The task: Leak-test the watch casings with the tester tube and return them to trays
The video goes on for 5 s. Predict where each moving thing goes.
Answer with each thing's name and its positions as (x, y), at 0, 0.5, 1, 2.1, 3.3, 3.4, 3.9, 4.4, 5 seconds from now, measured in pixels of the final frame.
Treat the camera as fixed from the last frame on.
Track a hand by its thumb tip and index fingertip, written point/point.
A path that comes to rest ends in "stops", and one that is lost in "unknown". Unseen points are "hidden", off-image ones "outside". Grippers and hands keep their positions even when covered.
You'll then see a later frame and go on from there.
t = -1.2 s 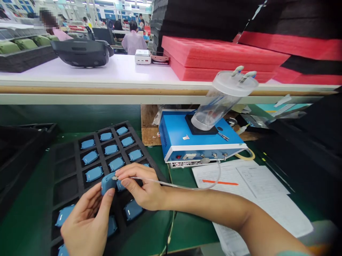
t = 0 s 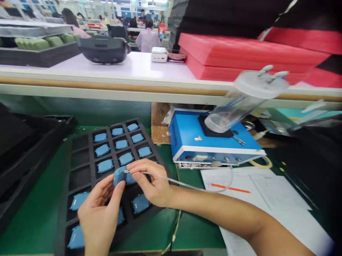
blue watch casing: (120, 176) (120, 174) (120, 175) (120, 177) (120, 174) (120, 174) (120, 174) (121, 173) (81, 177)
clear tester tube: (192, 187) (197, 187) (195, 188) (192, 188) (196, 186) (196, 186) (195, 186) (197, 186) (205, 203)
left hand: (125, 181)/(117, 175) (124, 178)/(115, 174) (125, 181)/(117, 175) (124, 183)/(118, 176) (125, 179)/(115, 173) (125, 179)/(115, 174) (125, 179)/(116, 173) (125, 179)/(115, 173) (75, 177)/(84, 170)
right hand: (134, 174)/(130, 177) (134, 173)/(131, 176) (134, 174)/(130, 176) (134, 175)/(128, 177) (133, 172)/(130, 176) (133, 172)/(130, 175) (134, 172)/(130, 176) (133, 172)/(130, 175) (136, 180)/(130, 183)

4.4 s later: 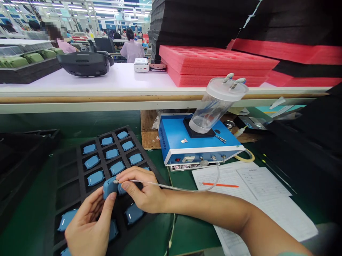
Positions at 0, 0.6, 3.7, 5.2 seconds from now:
blue watch casing: (110, 187) (67, 198) (291, 150) hidden
clear tester tube: (183, 190) (192, 206) hidden hidden
black foam tray of blue casings: (103, 191) (103, 191) outside hidden
left hand: (114, 192)/(104, 187) (59, 199)/(70, 189) unknown
right hand: (121, 185)/(118, 188) (124, 193)/(118, 196) outside unknown

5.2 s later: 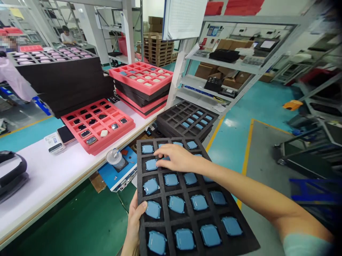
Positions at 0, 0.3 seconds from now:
right hand: (156, 163)/(153, 155) (155, 170)/(153, 161)

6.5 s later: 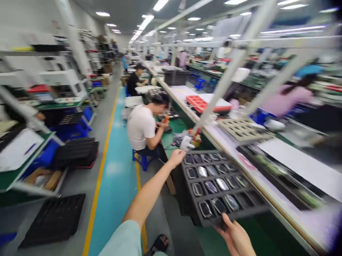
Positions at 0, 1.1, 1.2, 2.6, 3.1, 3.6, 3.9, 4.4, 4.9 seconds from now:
black foam tray of dark-screened casings: (220, 185) (216, 203) (226, 218) outside stops
cream watch casing: hidden (209, 231) (216, 249) outside outside stops
right hand: (219, 211)/(218, 209) (257, 247)/(246, 242) outside outside outside outside outside outside outside

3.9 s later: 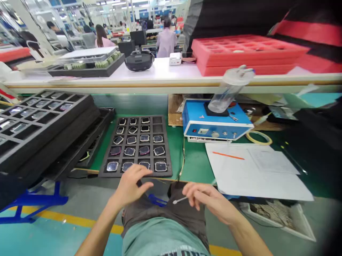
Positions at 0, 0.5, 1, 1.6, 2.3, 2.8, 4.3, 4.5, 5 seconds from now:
clear tester tube: (206, 188) (209, 139) (210, 154) (206, 150) (205, 148) (204, 148) (208, 149) stops
cream watch casing: (160, 166) (164, 155) (158, 144) (162, 145) (164, 147) (164, 147) (164, 143) stops
left hand: (152, 185)/(153, 177) (172, 158)/(172, 155) (163, 142)/(159, 139) (166, 143)/(162, 140) (166, 146)/(165, 142) (166, 146)/(165, 142) (167, 143)/(162, 141) stops
right hand: (194, 192)/(190, 202) (180, 124)/(177, 126) (175, 139)/(170, 138) (175, 141)/(170, 141) stops

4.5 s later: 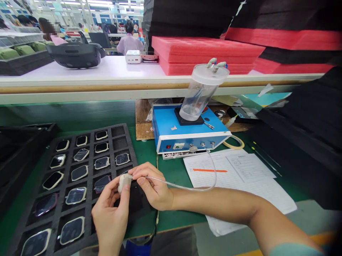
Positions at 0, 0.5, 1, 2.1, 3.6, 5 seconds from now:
clear tester tube: (187, 188) (187, 188) (190, 192) (186, 184) (188, 197) (184, 193)
cream watch casing: (125, 182) (124, 183) (124, 186) (123, 185) (131, 208) (131, 208)
cream watch casing: (95, 227) (95, 227) (95, 227) (95, 227) (128, 182) (129, 183)
left hand: (129, 183)/(123, 177) (129, 183)/(123, 178) (130, 185)/(126, 179) (129, 187)/(126, 179) (131, 186)/(128, 176) (132, 188)/(132, 180)

